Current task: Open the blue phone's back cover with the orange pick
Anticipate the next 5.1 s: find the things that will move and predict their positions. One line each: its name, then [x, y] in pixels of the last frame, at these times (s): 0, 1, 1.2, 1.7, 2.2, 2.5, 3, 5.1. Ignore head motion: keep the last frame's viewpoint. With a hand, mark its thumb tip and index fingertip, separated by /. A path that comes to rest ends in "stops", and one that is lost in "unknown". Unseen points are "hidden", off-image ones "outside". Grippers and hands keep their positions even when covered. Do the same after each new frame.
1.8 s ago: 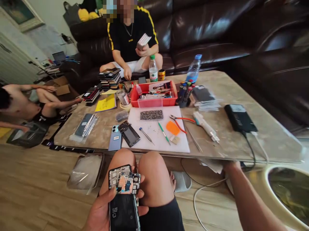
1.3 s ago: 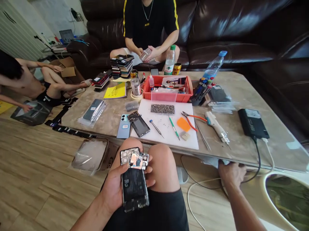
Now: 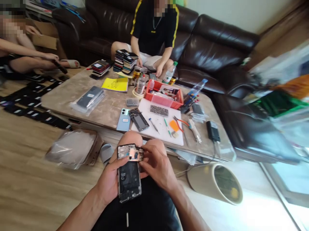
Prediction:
black disassembled phone: [129, 175] [132, 170] [131, 170] [130, 170] [131, 170] [131, 160] [130, 153] [130, 116]
phone motherboard: [135, 154] [155, 136] [140, 146] [132, 149] [132, 150] [130, 142] [127, 136] hidden
black phone back housing: [139, 119] [139, 119] [139, 119] [139, 119] [139, 119] [139, 119] [139, 119] [131, 117]
left hand: [132, 157]/[137, 152] [124, 144]/[143, 149] [123, 144]/[143, 151] [125, 144]/[141, 149] [125, 145]/[142, 148] [122, 138]/[138, 141] [119, 130]/[131, 128] [142, 101]/[138, 101]
right hand: [144, 162]/[141, 148] [156, 145]/[158, 135] [146, 151]/[146, 142] [138, 154]/[138, 145] [138, 155]/[136, 146] [147, 132]/[146, 128] [150, 123]/[148, 122] [139, 117]/[137, 118]

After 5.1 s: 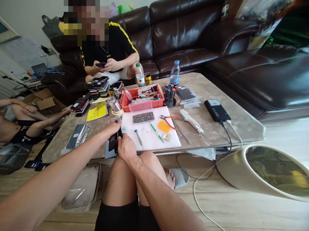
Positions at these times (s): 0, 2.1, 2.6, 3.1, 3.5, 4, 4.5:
black disassembled phone: [114, 140] [114, 146] [115, 148] [115, 143] [107, 143] [97, 143] [97, 147]
black phone back housing: [115, 140] [115, 145] [116, 147] [115, 143] [106, 144] [97, 144] [97, 147]
right hand: [120, 138]/[121, 138] [116, 144]/[117, 142] [116, 147]/[117, 146] [114, 145]/[117, 140] [106, 147]/[114, 140] [120, 149]/[118, 146] [131, 148]/[128, 146]

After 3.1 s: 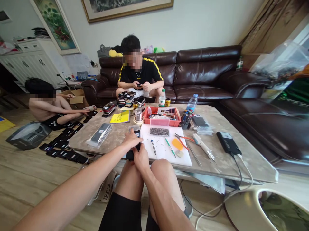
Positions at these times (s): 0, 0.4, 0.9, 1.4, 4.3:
black disassembled phone: [134, 145] [126, 144] [115, 142] [114, 145] [114, 143]
black phone back housing: [134, 145] [126, 144] [115, 142] [114, 145] hidden
blue phone: [126, 149] [126, 149] [126, 149] [126, 149] [139, 169]
left hand: [139, 136]/[134, 132] [135, 135]/[130, 130] [122, 137]/[120, 132] [122, 139]/[119, 134] [143, 164]/[132, 153]
right hand: [134, 146]/[135, 144] [126, 146]/[132, 143] [137, 152]/[135, 149] [145, 154]/[142, 152] [141, 167]/[135, 185]

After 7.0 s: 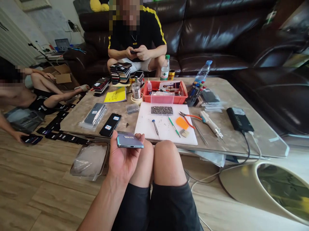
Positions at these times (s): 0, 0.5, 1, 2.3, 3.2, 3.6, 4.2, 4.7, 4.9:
blue phone: [129, 140] [132, 137] [130, 135] [131, 135] [127, 136] [128, 136] [129, 133] [131, 133] [133, 133]
SIM ejector pin: hidden hidden [143, 117] [139, 132] [149, 118] [142, 115] hidden hidden hidden
left hand: [115, 132]/[126, 131] [122, 132]/[133, 130] [118, 136]/[127, 127] [121, 135]/[128, 129] [119, 136]/[126, 131] [116, 137]/[127, 129] [130, 132]/[132, 125] [135, 135]/[133, 122] [136, 136]/[136, 123]

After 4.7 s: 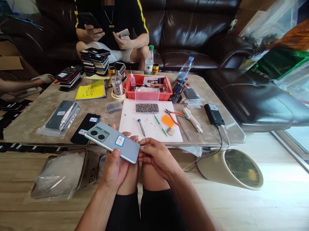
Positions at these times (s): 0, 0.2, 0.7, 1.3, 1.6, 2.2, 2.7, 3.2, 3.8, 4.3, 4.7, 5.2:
blue phone: [113, 142] [115, 142] [111, 140] [113, 142] [115, 144] [121, 153] [120, 173] [122, 173] [122, 169] [120, 169] [122, 169] [123, 169]
metal pry blade with beige tape: [170, 132] [170, 132] [170, 132] [170, 132] [170, 132] [170, 132] [170, 132] [170, 132] [171, 130] [172, 154] [146, 179] [141, 183]
small SIM tray: hidden hidden [140, 151] [127, 119] stops
left hand: [118, 146]/[116, 126] [120, 148]/[118, 127] [102, 138]/[115, 131] [100, 139]/[118, 131] [106, 143]/[120, 131] [118, 147]/[127, 137] [119, 144]/[118, 143] [122, 144]/[122, 142] [125, 148]/[123, 142] [111, 148]/[111, 137] [127, 150]/[123, 137] [127, 150]/[125, 137]
right hand: [139, 147]/[140, 145] [139, 149]/[142, 146] [143, 152]/[144, 149] [129, 121]/[125, 122] [133, 125]/[128, 123] [132, 167]/[130, 158] [137, 175]/[136, 183] [172, 135]/[175, 134] [171, 132]/[175, 132] [168, 151]/[169, 150] [142, 175]/[145, 189] [136, 183]/[137, 192]

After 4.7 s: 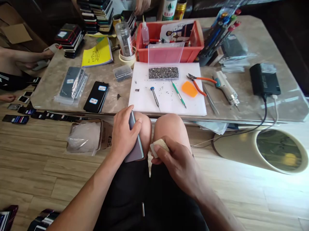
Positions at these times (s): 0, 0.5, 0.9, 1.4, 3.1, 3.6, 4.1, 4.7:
blue phone: [133, 137] [134, 137] [136, 138] [137, 138] [135, 139] [133, 142] [136, 142] [138, 143]
metal pry blade with beige tape: [159, 148] [153, 151] [154, 151] [151, 148] [153, 157] [156, 137] [158, 139] [159, 140]
left hand: [137, 119]/[133, 106] [138, 120]/[135, 106] [139, 121]/[135, 106] [139, 121]/[136, 106] [138, 124]/[134, 110] [133, 152]/[139, 130] [137, 152]/[144, 132] [136, 149]/[145, 134]
right hand: [153, 144]/[156, 156] [147, 151]/[148, 158] [150, 152]/[153, 160] [146, 149]/[150, 157] [145, 152]/[145, 159] [149, 132]/[152, 140] unknown

